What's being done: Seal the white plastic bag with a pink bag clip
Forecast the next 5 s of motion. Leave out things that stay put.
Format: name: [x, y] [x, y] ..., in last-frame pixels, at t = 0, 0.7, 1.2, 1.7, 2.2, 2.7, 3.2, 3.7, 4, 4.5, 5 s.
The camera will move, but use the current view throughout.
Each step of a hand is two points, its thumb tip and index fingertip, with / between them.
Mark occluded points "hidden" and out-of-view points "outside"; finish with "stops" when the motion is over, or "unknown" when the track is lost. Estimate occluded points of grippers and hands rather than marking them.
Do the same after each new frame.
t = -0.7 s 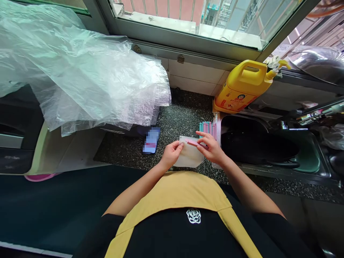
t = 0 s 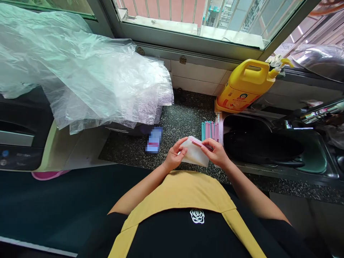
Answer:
white translucent plastic bag: [194, 153] [192, 155] [191, 154] [190, 154] [189, 154] [187, 151] [186, 148] [184, 148] [185, 148] [186, 150] [187, 150]
pink bag clip: [198, 144] [192, 148] [190, 147] [189, 147] [188, 148] [194, 145] [202, 144] [203, 143] [204, 144] [206, 144] [207, 149]
left hand: [188, 149]/[189, 140] [185, 142]/[188, 151] [185, 140]/[185, 151] [184, 140]/[185, 151] [183, 140]/[184, 151] [179, 139]/[181, 149] [175, 137]/[177, 146] [173, 136]/[176, 145] [175, 137]/[177, 146] [175, 138]/[179, 147] [177, 139]/[180, 149]
right hand: [201, 146]/[200, 147] [198, 150]/[196, 149] [196, 150]/[193, 149] [195, 150]/[193, 149] [195, 150]/[192, 149] [199, 146]/[199, 145] [213, 145]/[214, 143] [216, 144]/[217, 142] [214, 145]/[215, 142] [207, 147]/[206, 145] [206, 150]/[205, 150]

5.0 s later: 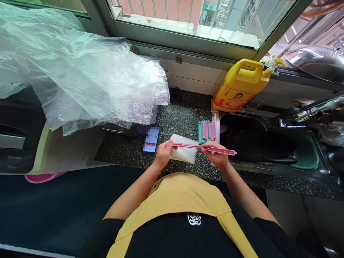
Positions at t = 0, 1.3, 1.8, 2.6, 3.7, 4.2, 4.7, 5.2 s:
white translucent plastic bag: [184, 150] [191, 148] [192, 151] [191, 152] [185, 145] stops
pink bag clip: [203, 148] [211, 149] [211, 150] [210, 150] [206, 143] [207, 144] [206, 142] [206, 141]
left hand: [173, 139]/[176, 149] [184, 143]/[173, 131] [183, 143]/[182, 144] [182, 145]/[180, 146] [181, 138]/[179, 141] stops
right hand: [202, 149]/[202, 149] [205, 149]/[205, 147] [204, 150]/[203, 149] [205, 149]/[204, 141] [196, 140]/[196, 140] [197, 140]/[197, 140] [202, 145]/[202, 138] [202, 144]/[199, 142]

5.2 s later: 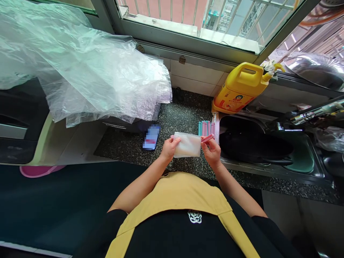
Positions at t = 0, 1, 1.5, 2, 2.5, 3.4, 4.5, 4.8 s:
white translucent plastic bag: [187, 145] [186, 145] [185, 144] [186, 144] [189, 144] [186, 140] [177, 142] [175, 136]
pink bag clip: [205, 140] [205, 139] [201, 145] [204, 140] [211, 148] [219, 146] [188, 125] [190, 125]
left hand: [182, 137]/[181, 139] [182, 138]/[181, 139] [180, 137]/[178, 140] [181, 139]/[179, 142] [184, 141]/[182, 142] [181, 137]/[179, 137] [171, 138]/[170, 137] [168, 134]/[166, 132]
right hand: [202, 142]/[199, 140] [197, 142]/[197, 141] [198, 146]/[194, 138] [195, 142]/[197, 143] [200, 140]/[203, 143] [208, 136]/[204, 137] [191, 122]/[190, 121] [189, 137]/[187, 139]

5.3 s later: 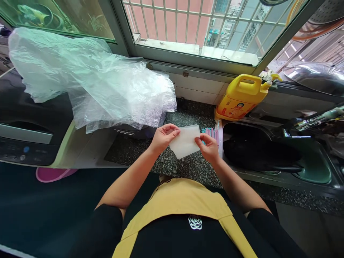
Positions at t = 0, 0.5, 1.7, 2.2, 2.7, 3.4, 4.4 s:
white translucent plastic bag: [185, 141] [195, 144] [210, 150] [212, 152] [210, 148] [202, 141] [201, 137]
left hand: [182, 130]/[178, 130] [195, 138]/[190, 141] [194, 138]/[193, 136] [195, 142]/[197, 138] [197, 143]/[201, 139] [197, 129]/[194, 127] [197, 137]/[195, 133]
right hand: [195, 138]/[195, 141] [200, 138]/[200, 131] [215, 135]/[212, 123] [216, 140]/[211, 139] [217, 139]/[208, 137] [218, 128]/[216, 108] [223, 127]/[217, 132]

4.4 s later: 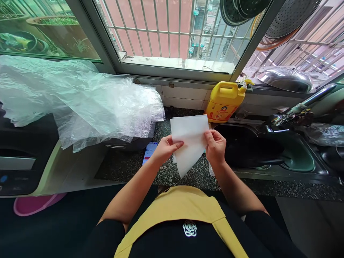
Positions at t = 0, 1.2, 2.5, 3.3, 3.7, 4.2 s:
white translucent plastic bag: [189, 142] [181, 148] [188, 159] [186, 160] [185, 151] [181, 151]
left hand: [185, 142]/[183, 139] [176, 140]/[172, 132] [174, 154]/[175, 145] [185, 145]/[185, 149] [176, 141]/[175, 144] [176, 132]/[175, 137]
right hand: [207, 130]/[203, 135] [194, 144]/[194, 147] [194, 148]/[197, 152] [194, 144]/[194, 146] [194, 142]/[197, 149] [190, 160]/[192, 159]

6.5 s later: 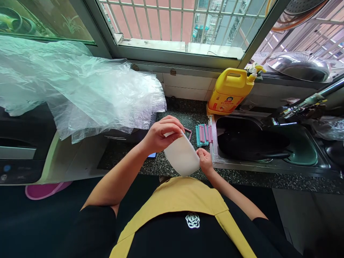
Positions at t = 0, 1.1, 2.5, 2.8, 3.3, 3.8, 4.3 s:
white translucent plastic bag: [182, 154] [180, 158] [188, 146] [177, 140] [190, 139] [189, 148] [185, 157]
left hand: [185, 134]/[181, 138] [193, 137]/[190, 142] [184, 149]/[181, 147] [190, 155]/[191, 150] [187, 149]/[190, 147] [186, 147]/[187, 146] [179, 153]/[177, 160]
right hand: [198, 148]/[196, 157] [188, 144]/[187, 144] [197, 141]/[194, 145] [194, 141]/[193, 145] [190, 149]/[188, 151] [191, 143]/[191, 146] [195, 141]/[196, 146]

